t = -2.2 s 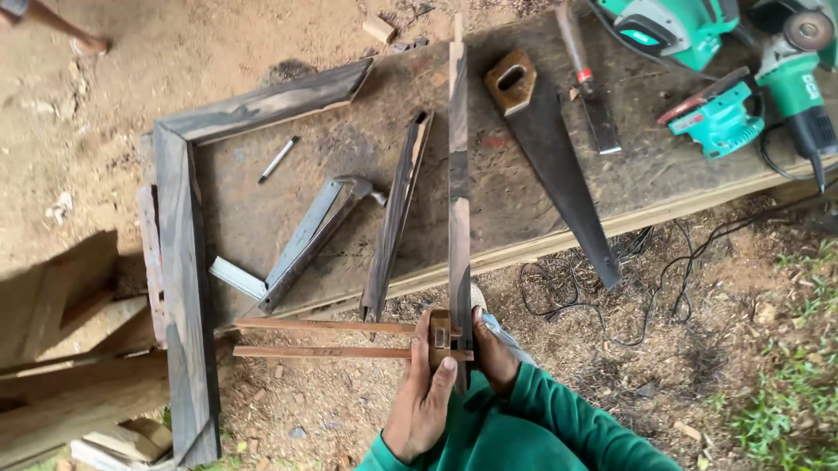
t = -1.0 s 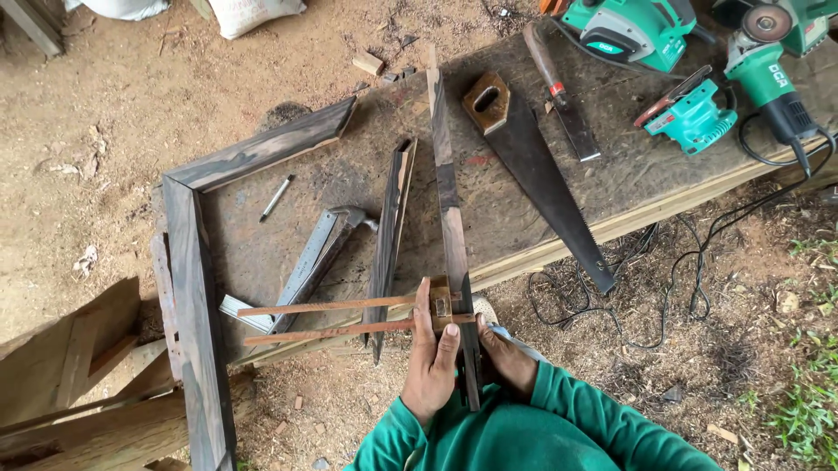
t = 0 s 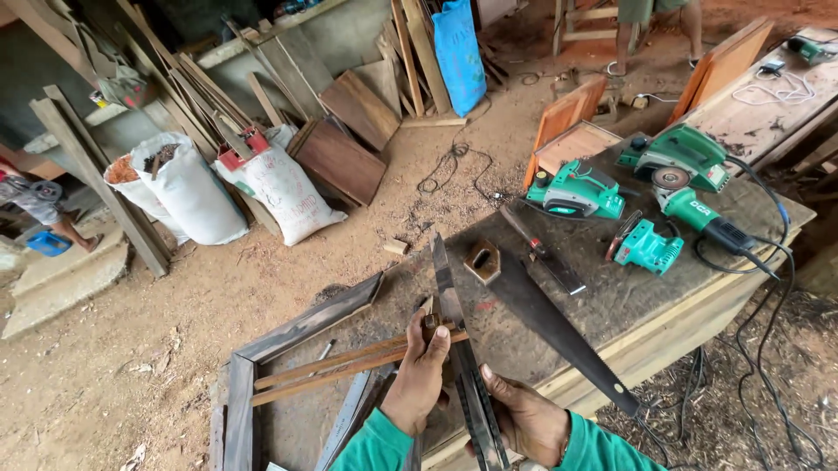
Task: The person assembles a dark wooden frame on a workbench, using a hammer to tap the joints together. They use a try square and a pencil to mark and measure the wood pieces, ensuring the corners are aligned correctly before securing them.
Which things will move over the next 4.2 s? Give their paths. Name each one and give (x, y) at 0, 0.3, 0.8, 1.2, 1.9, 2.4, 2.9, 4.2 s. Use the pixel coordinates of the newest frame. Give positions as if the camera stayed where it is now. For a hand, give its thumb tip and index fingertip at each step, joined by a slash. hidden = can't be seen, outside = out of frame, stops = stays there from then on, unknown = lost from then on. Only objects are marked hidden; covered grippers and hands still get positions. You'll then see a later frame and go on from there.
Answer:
wooden marking gauge with two rods: (427, 327) (425, 327) (429, 326) (425, 332) outside outside outside outside
long dark plank with tenon and notch: (453, 314) (453, 316) (454, 324) (456, 346) (463, 320) stops
short dark mitered plank: (409, 445) (409, 445) (409, 445) (409, 445) (409, 445) (398, 371) (395, 373) (378, 362)
left hand: (442, 327)/(429, 310) (442, 316)/(431, 307) (445, 328)/(421, 298) (439, 339)/(414, 312) outside/(307, 461) outside outside outside
right hand: (490, 367)/(457, 385) (489, 359)/(453, 380) (493, 378)/(470, 398) (491, 437)/(474, 453) (441, 450)/(451, 424) (395, 447)/(407, 448) (412, 454)/(436, 455) (431, 424)/(415, 451)

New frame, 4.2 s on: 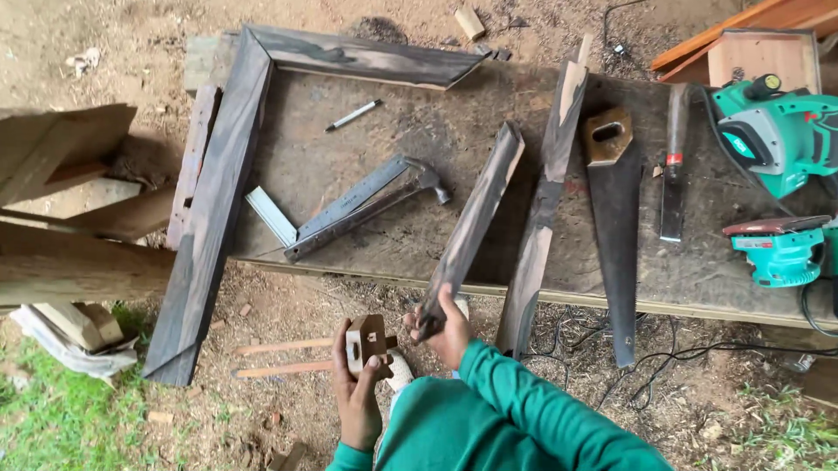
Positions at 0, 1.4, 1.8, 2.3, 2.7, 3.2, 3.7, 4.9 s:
wooden marking gauge with two rods: (363, 344) (386, 340) (451, 333) (457, 329) (467, 334) (482, 306) (500, 267) (515, 162)
short dark mitered plank: (471, 225) (482, 264) (489, 280) (492, 270) (489, 264) (494, 257) (485, 253) (520, 269)
left hand: (373, 359)/(344, 320) (401, 358)/(364, 313) (466, 349)/(444, 301) (472, 347)/(444, 298) (484, 352)/(461, 301) (499, 325)/(475, 275) (517, 288)/(498, 241) (531, 175)/(513, 139)
right hand: (454, 286)/(423, 298) (478, 272)/(477, 248) (485, 276)/(485, 265) (492, 299)/(460, 310) (493, 306)/(447, 308) (498, 304)/(453, 298) (487, 314)/(453, 303) (517, 332)/(469, 347)

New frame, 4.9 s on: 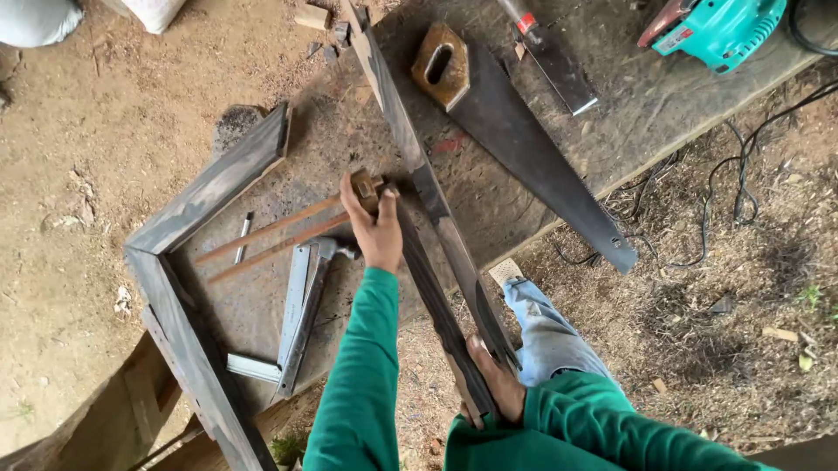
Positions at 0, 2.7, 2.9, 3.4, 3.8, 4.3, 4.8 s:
wooden marking gauge with two rods: (364, 192) (388, 255) (402, 284) (413, 368) (416, 432) outside outside
short dark mitered plank: (432, 294) (439, 301) (443, 294) (435, 278) (431, 274) (435, 222) (442, 219)
left hand: (387, 192)/(348, 172) (414, 254)/(373, 232) (427, 288)/(385, 262) (442, 378)/(393, 341) (442, 442)/(395, 396) outside outside
right hand: (479, 339)/(452, 374) (480, 352)/(460, 383) (480, 333)/(456, 379) (468, 326)/(432, 345) (459, 318)/(431, 351) (424, 304)/(451, 274) (418, 321)/(434, 271)

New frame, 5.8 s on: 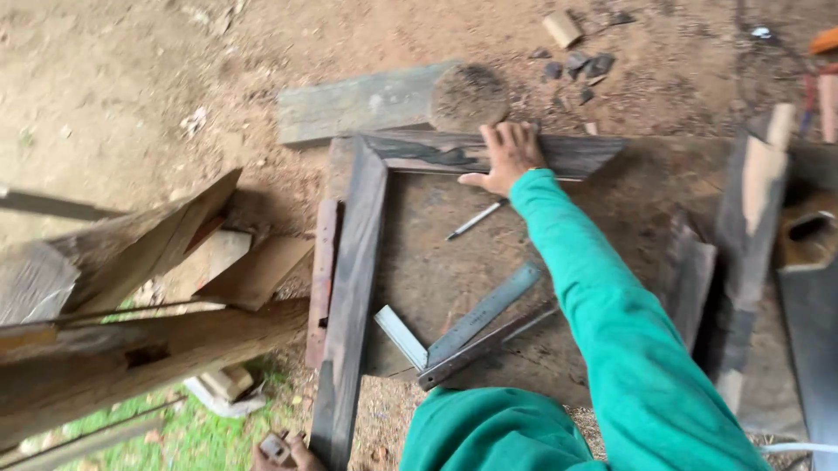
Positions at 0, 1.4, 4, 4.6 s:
wooden marking gauge with two rods: (275, 449) (297, 448) hidden outside
short dark mitered plank with pale edge: (487, 154) (487, 143) (505, 371) (533, 405)
left hand: (294, 438)/(255, 446) (312, 436)/(279, 444) unknown
right hand: (463, 183)/(485, 128) (463, 172)/(484, 120) (554, 348)/(537, 330) (531, 430)/(476, 412)

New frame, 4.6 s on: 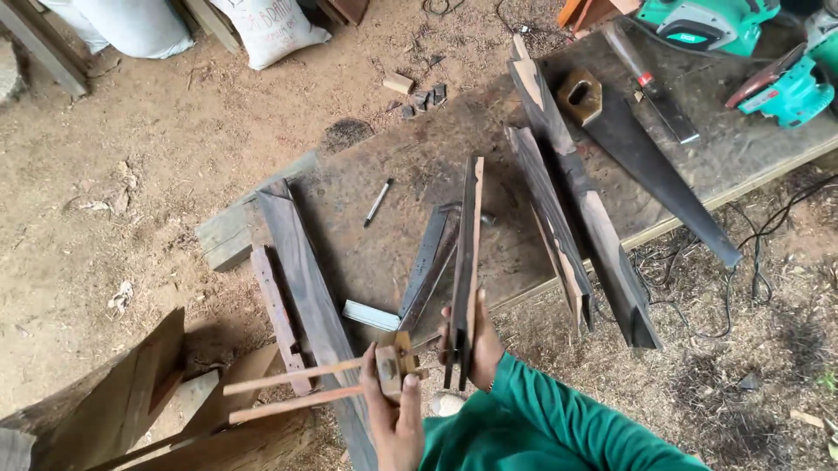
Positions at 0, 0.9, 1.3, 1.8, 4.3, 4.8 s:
wooden marking gauge with two rods: (390, 366) (475, 286) (479, 241) (478, 172) (479, 157) (488, 166)
short dark mitered plank with pale edge: (466, 268) (477, 256) (487, 255) (497, 253) hidden hidden
left hand: (411, 375)/(374, 345) (499, 300)/(464, 263) (502, 251)/(471, 220) (498, 178)/(473, 151) (496, 160)/(472, 141) (502, 172)/(474, 158)
right hand: (482, 295)/(444, 316) (502, 310)/(471, 313) (515, 302)/(472, 331) (524, 308)/(481, 327) unknown

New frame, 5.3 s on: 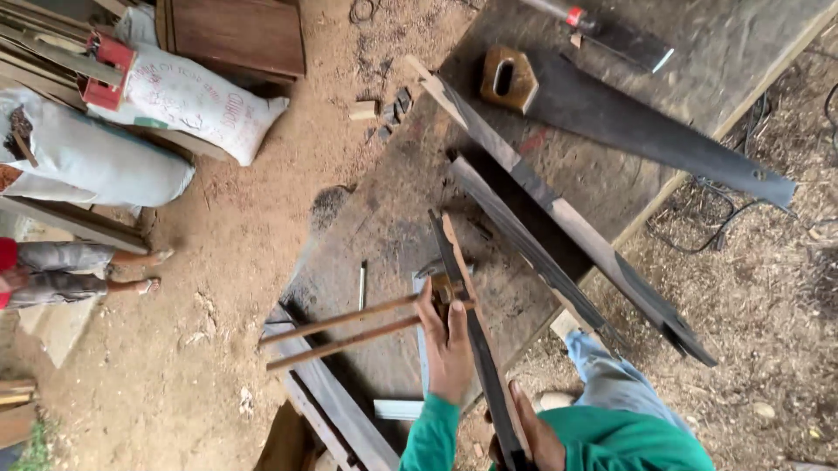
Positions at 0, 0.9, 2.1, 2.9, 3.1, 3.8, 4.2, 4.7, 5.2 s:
wooden marking gauge with two rods: (440, 296) (450, 418) (404, 466) outside outside outside outside outside outside
short dark mitered plank with pale edge: (477, 334) (465, 330) (514, 224) (508, 264) stops
long dark mitered plank: (334, 399) (334, 399) (334, 399) (336, 436) (342, 447) (343, 445) (333, 464) (329, 456) (327, 456)
left hand: (456, 308)/(427, 283) (464, 432)/(436, 393) outside/(381, 447) outside outside outside outside outside outside
right hand: (519, 417)/(488, 448) (503, 381)/(466, 399) (536, 332)/(557, 308) outside outside/(463, 470) outside outside (462, 459)/outside (464, 462)/outside

